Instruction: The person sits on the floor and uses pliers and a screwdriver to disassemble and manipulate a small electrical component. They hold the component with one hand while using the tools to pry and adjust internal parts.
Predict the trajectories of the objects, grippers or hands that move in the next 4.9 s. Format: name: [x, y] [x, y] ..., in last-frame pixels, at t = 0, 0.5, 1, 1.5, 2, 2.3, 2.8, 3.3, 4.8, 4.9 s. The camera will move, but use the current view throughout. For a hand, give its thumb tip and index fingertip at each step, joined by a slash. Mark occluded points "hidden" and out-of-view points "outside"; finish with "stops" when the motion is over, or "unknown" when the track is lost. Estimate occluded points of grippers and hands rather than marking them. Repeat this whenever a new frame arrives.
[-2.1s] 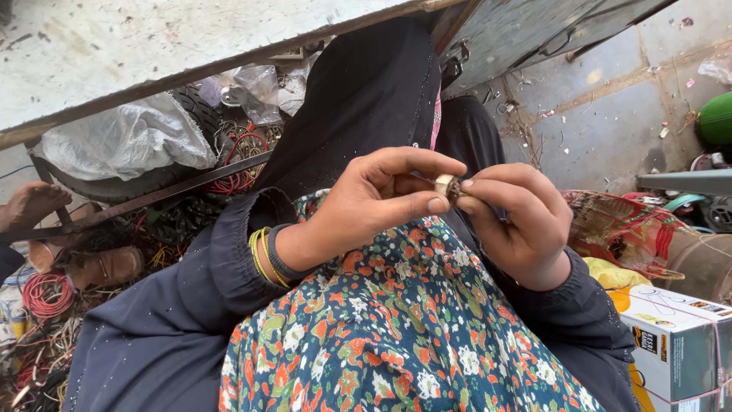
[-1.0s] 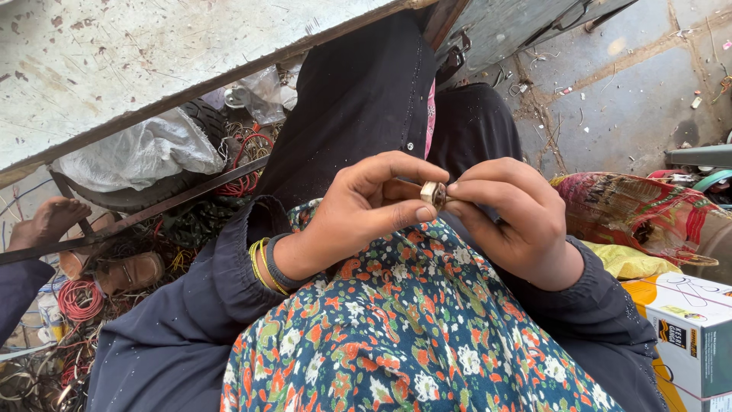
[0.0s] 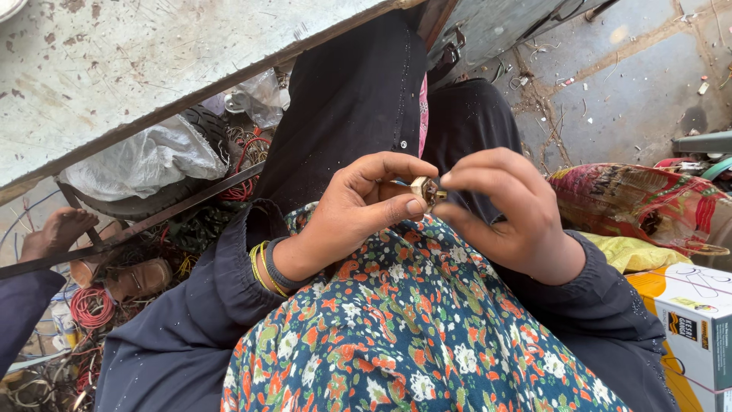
left hand: [417, 204]/[431, 171] [427, 207]/[439, 179] [425, 209]/[439, 181] [417, 198]/[434, 165] [412, 186]/[433, 161] [414, 185]/[434, 161] [414, 188]/[432, 161] [412, 188]/[430, 172] [412, 194]/[427, 181] [414, 197]/[430, 182]
right hand: [441, 209]/[455, 180] [452, 202]/[458, 187] [455, 213]/[466, 193] [445, 193]/[451, 180] [442, 191]/[449, 177] [444, 187]/[449, 174] [430, 205]/[432, 164] [424, 210]/[434, 181] [421, 213]/[431, 188] [420, 216]/[435, 200]

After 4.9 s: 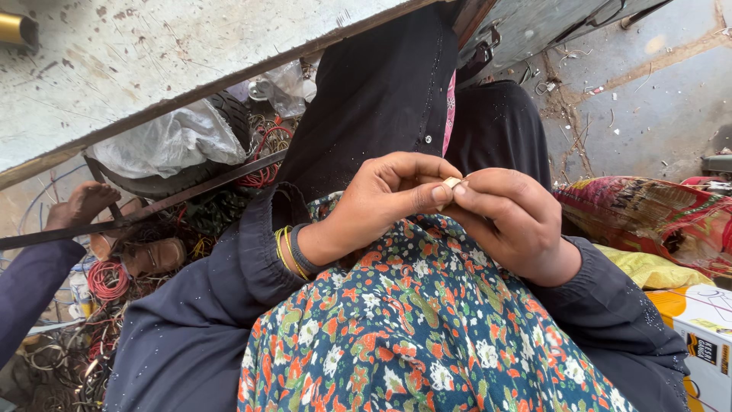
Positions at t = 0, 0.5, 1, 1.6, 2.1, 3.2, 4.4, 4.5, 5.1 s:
small cream electrical switch component: [453, 185] [457, 188] [449, 174] [511, 164] [501, 158] [533, 144] [507, 163] [503, 166] [421, 101]
silver long-nose pliers: hidden hidden hidden outside outside [456, 159] [450, 192] [452, 192] [380, 153]
left hand: [439, 188]/[455, 173] [448, 183]/[468, 178] [445, 187]/[464, 164] [334, 110]/[324, 61] outside [425, 177]/[431, 180] [447, 215]/[453, 185] [449, 215]/[445, 216] [402, 171]/[393, 173]
right hand: [443, 207]/[460, 191] [457, 206]/[470, 188] [466, 194]/[477, 177] [534, 169]/[541, 161] [524, 168]/[527, 155] [569, 143]/[569, 130] [524, 169]/[533, 160] [516, 177]/[523, 164] [528, 145]/[541, 108]

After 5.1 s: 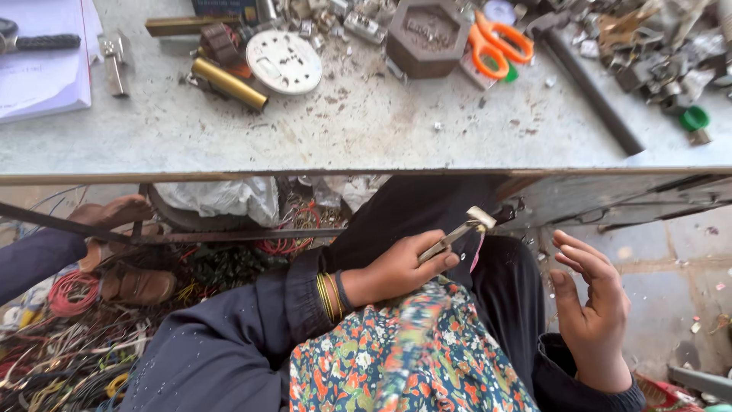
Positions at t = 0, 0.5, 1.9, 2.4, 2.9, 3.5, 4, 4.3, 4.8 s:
small cream electrical switch component: [482, 217] [466, 195] [467, 191] [500, 228] [519, 257] [516, 261] [516, 259] [517, 262] [528, 280]
silver long-nose pliers: [446, 241] [431, 222] [434, 214] [460, 245] [476, 267] [477, 270] [478, 268] [479, 271] [483, 287]
red-handled combination pliers: hidden hidden hidden [579, 299] [518, 314] [522, 302] [518, 299] [524, 299] [558, 301]
left hand: [456, 260]/[442, 261] [447, 248]/[427, 244] [443, 237]/[434, 240] [469, 273]/[450, 267] [477, 292]/[460, 279] [473, 294]/[459, 280] [475, 294]/[459, 281] [476, 295]/[460, 281] [473, 313]/[463, 296]
right hand: [555, 268]/[568, 247] [535, 128]/[543, 103] outside [574, 306]/[573, 286] [516, 322]/[524, 302] [520, 310]/[529, 291] [525, 311]/[527, 291] [504, 307]/[531, 288] [551, 295]/[567, 274]

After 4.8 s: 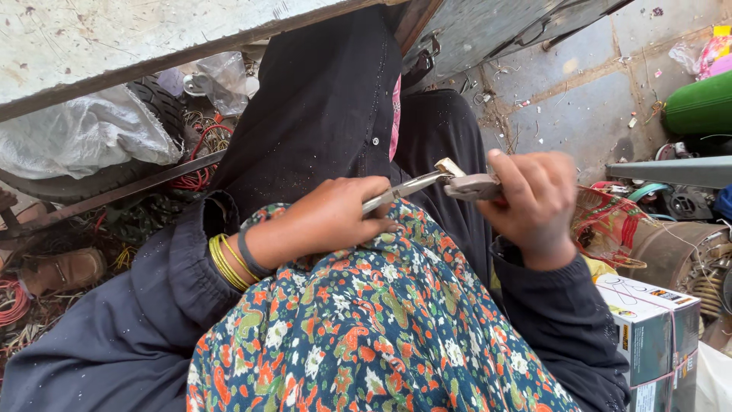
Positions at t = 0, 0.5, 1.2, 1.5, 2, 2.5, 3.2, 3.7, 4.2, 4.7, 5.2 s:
small cream electrical switch component: [450, 169] [436, 148] [434, 142] [438, 150] [443, 144] [441, 148] [433, 117] [427, 119] [435, 135] [433, 139] [443, 145]
silver long-nose pliers: [396, 193] [388, 179] [384, 173] [381, 166] [379, 152] [379, 154] [379, 149] [376, 147] [380, 152] [376, 151] [389, 164]
red-handled combination pliers: [485, 188] [474, 206] [437, 208] [439, 206] [445, 218] [435, 216] [485, 194] [448, 210] [435, 207] [434, 210] [458, 193]
left hand: [390, 227]/[377, 210] [389, 208]/[375, 201] [386, 199]/[370, 189] [378, 181]/[362, 173] [364, 159]/[357, 153] [362, 159]/[355, 154] [372, 176]/[359, 165] [373, 169]/[357, 162] [372, 167]/[361, 160] [357, 165]/[353, 155] [374, 181]/[365, 170]
right hand: [478, 181]/[493, 152] [451, 226]/[449, 215] [441, 233]/[433, 191] [438, 232]/[433, 198] [430, 257]/[426, 221] [446, 252]/[420, 212] [468, 204]/[491, 207] [449, 243]/[431, 206] [431, 241]/[423, 207] [447, 247]/[419, 211] [444, 206]/[462, 202]

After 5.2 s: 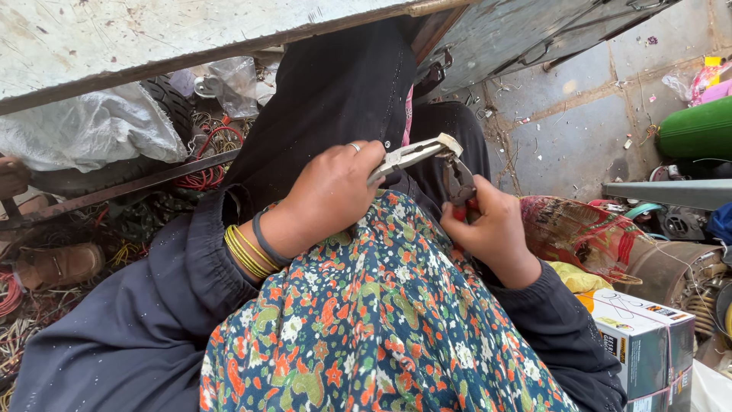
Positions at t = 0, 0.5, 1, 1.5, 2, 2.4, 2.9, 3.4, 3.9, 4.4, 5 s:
small cream electrical switch component: [450, 144] [449, 145] [443, 139] [442, 143] [438, 153] [437, 148] [432, 146] [423, 140] [424, 135] stops
silver long-nose pliers: [396, 160] [397, 174] [395, 169] [392, 173] [394, 178] [394, 175] [388, 179] [386, 173] [383, 169] stops
red-handled combination pliers: [461, 193] [462, 192] [466, 206] [449, 192] [445, 189] [454, 176] [458, 171] [450, 165] [464, 163] [444, 176] [432, 179]
left hand: [380, 176]/[372, 165] [394, 209]/[379, 195] [397, 208]/[380, 193] [392, 214]/[376, 199] [388, 217]/[375, 200] [394, 212]/[376, 200] [394, 215]/[375, 208] [393, 213]/[373, 205] [393, 205]/[371, 202] stops
right hand: [447, 206]/[464, 202] [445, 208]/[458, 200] [446, 220]/[453, 207] [452, 215]/[459, 184] [422, 226]/[443, 181] [453, 188]/[461, 154] [465, 180]/[472, 149] [445, 174]/[457, 139] [455, 191]/[474, 146] [447, 206]/[445, 164] [434, 198]/[439, 155]

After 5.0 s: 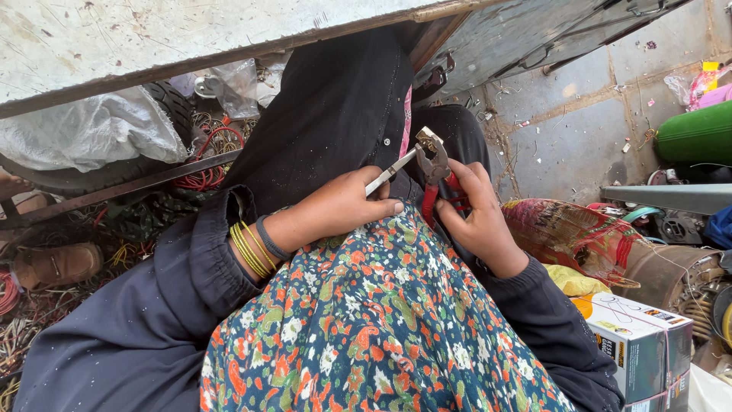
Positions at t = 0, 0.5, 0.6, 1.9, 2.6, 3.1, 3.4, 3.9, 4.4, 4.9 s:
small cream electrical switch component: [429, 138] [426, 136] [425, 134] [426, 141] [429, 139] [429, 124] outside outside hidden hidden
silver long-nose pliers: [390, 172] [390, 171] [390, 169] [386, 172] [390, 171] [387, 159] outside outside [408, 127] [403, 173]
red-handled combination pliers: [438, 183] [446, 175] [449, 174] [459, 167] [457, 177] [495, 172] [498, 170] [504, 159] [493, 162] [472, 168]
small metal switch contact: hidden hidden hidden hidden [447, 139] [509, 118] [520, 106] [519, 104] [478, 126] [443, 135]
left hand: [400, 208]/[379, 203] [399, 208]/[378, 199] [397, 207]/[377, 198] [385, 215]/[371, 199] [392, 219]/[371, 203] [399, 204]/[376, 194] [359, 13]/outside outside [394, 148]/[410, 138] [380, 207]/[406, 178]
right hand: [440, 203]/[445, 160] [436, 192]/[458, 163] [437, 189]/[461, 163] [454, 187]/[459, 169] [443, 203]/[434, 197] [479, 182]/[468, 181] [488, 176]/[476, 173] [491, 169]/[478, 165] [467, 184]/[472, 171] [457, 182]/[473, 159]

